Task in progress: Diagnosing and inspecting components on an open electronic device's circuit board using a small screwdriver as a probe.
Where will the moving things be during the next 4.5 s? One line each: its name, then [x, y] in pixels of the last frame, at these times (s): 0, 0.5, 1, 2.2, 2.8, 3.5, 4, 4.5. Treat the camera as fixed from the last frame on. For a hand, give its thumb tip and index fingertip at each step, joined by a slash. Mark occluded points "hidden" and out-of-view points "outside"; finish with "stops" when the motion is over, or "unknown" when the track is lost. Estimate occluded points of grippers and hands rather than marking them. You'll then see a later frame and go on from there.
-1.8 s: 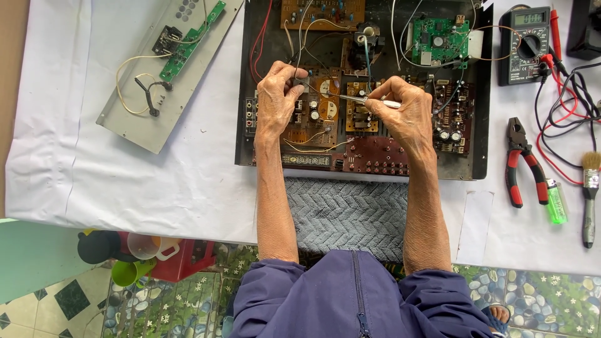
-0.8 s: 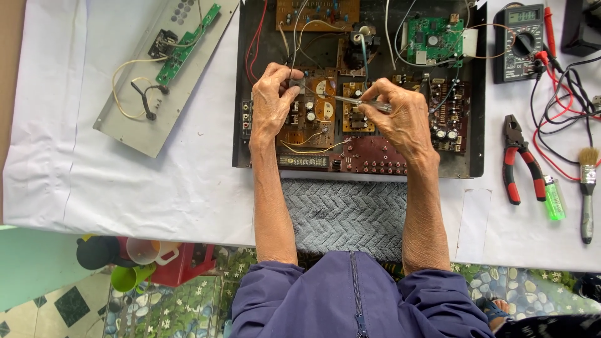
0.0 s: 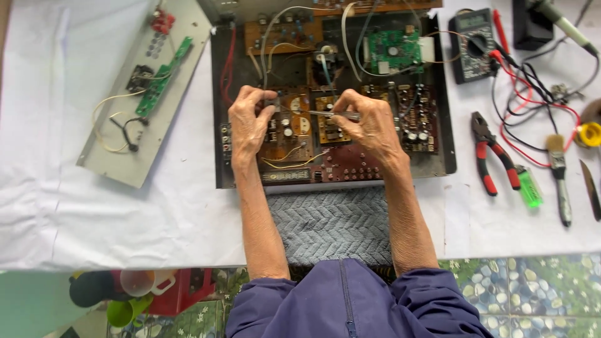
small clear-handled screwdriver: [325, 114] [325, 113] [334, 103] [394, 38] [396, 200] [463, 207] [480, 183] [480, 183]
left hand: [273, 107]/[275, 94] [272, 106]/[274, 95] [272, 106]/[274, 96] [263, 94]/[265, 89] [266, 89]/[267, 88] stops
right hand: [328, 117]/[331, 110] [331, 118]/[335, 111] [334, 108]/[340, 101] [394, 72]/[392, 55] [404, 204]/[401, 193] [467, 208]/[473, 203] [441, 268]/[435, 268] [430, 261]/[424, 269]

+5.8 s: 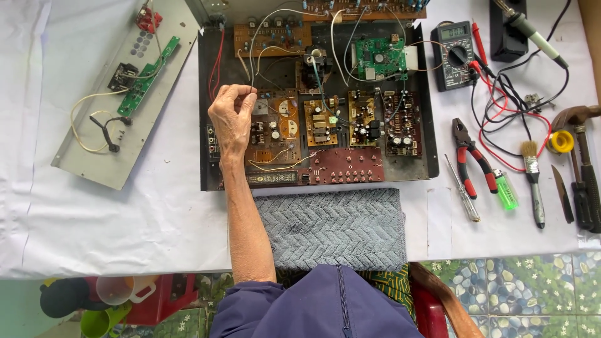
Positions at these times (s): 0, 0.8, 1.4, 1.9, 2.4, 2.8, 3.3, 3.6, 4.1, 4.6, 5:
right hand: [415, 253]/[414, 260] [395, 261]/[397, 268] [408, 267]/[410, 274] [420, 287]/[416, 294] [341, 92]/[342, 90] [308, 77]/[311, 66] [328, 74]/[328, 72] [355, 112]/[355, 113] [341, 124]/[348, 124] [342, 128]/[347, 121] [341, 125]/[346, 119]

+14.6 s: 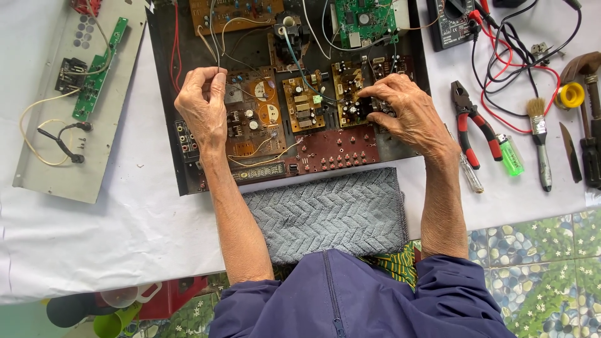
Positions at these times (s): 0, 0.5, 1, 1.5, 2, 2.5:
right hand: [365, 116]/[359, 95] [385, 90]/[386, 70] [418, 78]/[421, 77] [408, 79]/[406, 72] [392, 59]/[402, 52] [396, 59]/[396, 61]

